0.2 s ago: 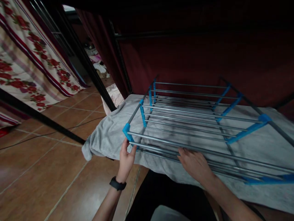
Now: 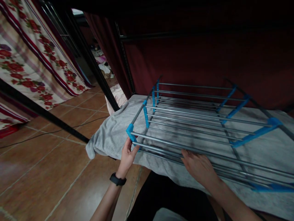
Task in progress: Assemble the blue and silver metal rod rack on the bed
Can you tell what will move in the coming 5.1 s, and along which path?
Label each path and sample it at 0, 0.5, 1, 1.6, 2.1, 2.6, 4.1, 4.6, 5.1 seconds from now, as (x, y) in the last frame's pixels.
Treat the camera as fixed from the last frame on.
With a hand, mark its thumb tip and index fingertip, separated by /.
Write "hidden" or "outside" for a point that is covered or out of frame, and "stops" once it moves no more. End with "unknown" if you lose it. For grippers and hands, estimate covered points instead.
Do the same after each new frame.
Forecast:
silver metal rod: (193, 158) (189, 156) (182, 157) (182, 158) (183, 157) (183, 155) (190, 154) (185, 152) (185, 153)
blue and silver rod rack: (192, 127) (192, 127) (192, 127) (185, 123) (185, 122) (185, 121) hidden hidden (185, 122)
left hand: (139, 144)/(135, 134) (135, 144)/(137, 141) (135, 145)/(137, 139) (124, 130)/(133, 135) (129, 126)/(135, 137) (129, 125)/(135, 135) unknown
right hand: (185, 158)/(184, 157) (185, 159)/(182, 156) (140, 146)/(135, 140) (136, 145)/(135, 139) (135, 146)/(136, 139) (136, 144)/(134, 139) (147, 147)/(146, 142) (155, 149)/(156, 146) (166, 172)/(161, 165)

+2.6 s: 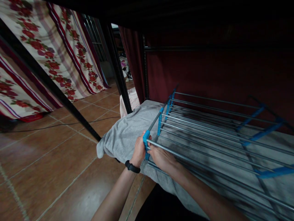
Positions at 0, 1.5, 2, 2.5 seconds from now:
silver metal rod: (200, 176) (208, 176) (202, 171) (201, 173)
right hand: (148, 152)/(146, 145) (160, 157)/(159, 151) (168, 161)/(169, 158) (177, 191)/(172, 181)

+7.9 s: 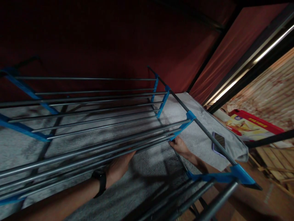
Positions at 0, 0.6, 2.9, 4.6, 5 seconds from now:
blue and silver rod rack: (115, 132) (116, 133) (106, 144) (98, 146) (98, 151)
left hand: (131, 157)/(140, 149) (129, 159)/(139, 151) (20, 206)/(27, 198) (19, 205)/(23, 205) (17, 211)/(14, 207)

